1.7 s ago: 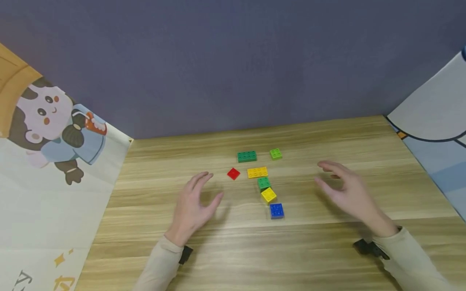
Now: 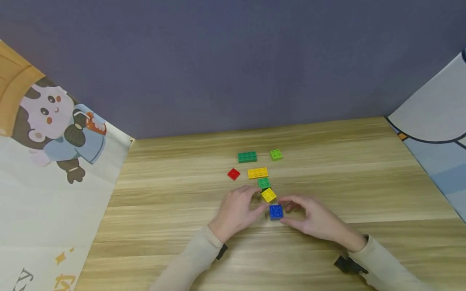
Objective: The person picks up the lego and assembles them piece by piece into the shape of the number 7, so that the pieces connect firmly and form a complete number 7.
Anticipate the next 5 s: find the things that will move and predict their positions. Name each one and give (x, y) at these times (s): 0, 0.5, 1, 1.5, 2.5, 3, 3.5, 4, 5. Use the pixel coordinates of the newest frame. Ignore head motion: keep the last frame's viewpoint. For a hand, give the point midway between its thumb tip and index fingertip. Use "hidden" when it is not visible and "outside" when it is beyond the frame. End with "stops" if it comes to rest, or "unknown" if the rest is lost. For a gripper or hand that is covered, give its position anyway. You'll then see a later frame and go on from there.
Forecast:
blue square lego brick: (276, 213) (277, 213) (277, 213) (276, 215) (281, 197) (276, 196) (274, 196) stops
small yellow square lego brick: (269, 196) (269, 195) (270, 196) (270, 197) (269, 199) (270, 202) (270, 204) (272, 207) (273, 207)
right hand: (282, 214) (280, 216) (281, 216) (280, 217) (287, 199) (281, 197) (280, 198) stops

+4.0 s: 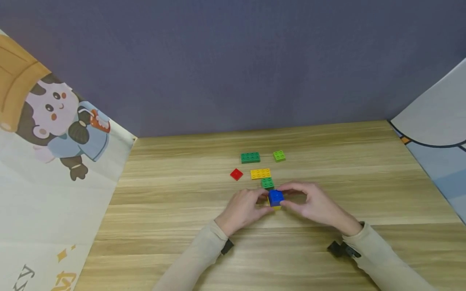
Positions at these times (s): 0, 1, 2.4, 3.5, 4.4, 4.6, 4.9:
left hand: (275, 204) (275, 205) (277, 202) (276, 203) (267, 184) stops

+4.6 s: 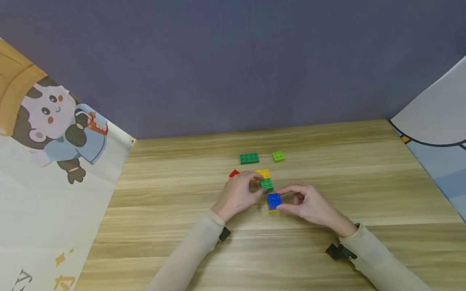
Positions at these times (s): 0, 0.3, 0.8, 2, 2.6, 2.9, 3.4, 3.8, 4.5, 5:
green square lego brick: (267, 185) (267, 185) (267, 185) (267, 185) (267, 183) (270, 187) (274, 192) (276, 194) stops
left hand: (267, 186) (269, 187) (269, 186) (269, 185) (269, 184) (271, 187) (276, 193) (278, 197) (278, 198) (279, 200)

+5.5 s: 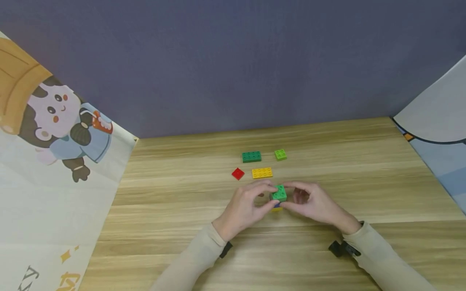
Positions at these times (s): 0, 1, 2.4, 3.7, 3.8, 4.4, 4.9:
left hand: (282, 199) (282, 199) (262, 176) (269, 173) stops

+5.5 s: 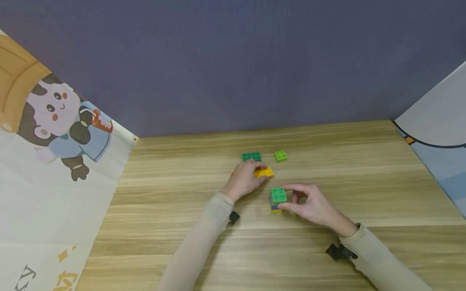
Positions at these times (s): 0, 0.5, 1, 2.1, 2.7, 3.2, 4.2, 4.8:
long yellow lego brick: (264, 173) (263, 173) (262, 174) (261, 175) (263, 177) (266, 180) (271, 184) (273, 187)
left hand: (271, 173) (270, 173) (269, 174) (269, 176) (270, 178) (275, 181) (279, 186) (282, 189)

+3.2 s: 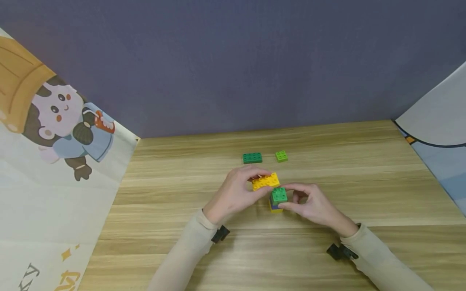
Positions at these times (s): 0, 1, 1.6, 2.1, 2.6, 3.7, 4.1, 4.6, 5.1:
long yellow lego brick: (266, 182) (270, 186) (272, 189) stops
left hand: (275, 183) (279, 188) (281, 192) stops
right hand: (282, 200) (283, 200) (282, 200) (282, 200) (282, 200) (282, 196) (283, 195) (286, 191) (286, 191)

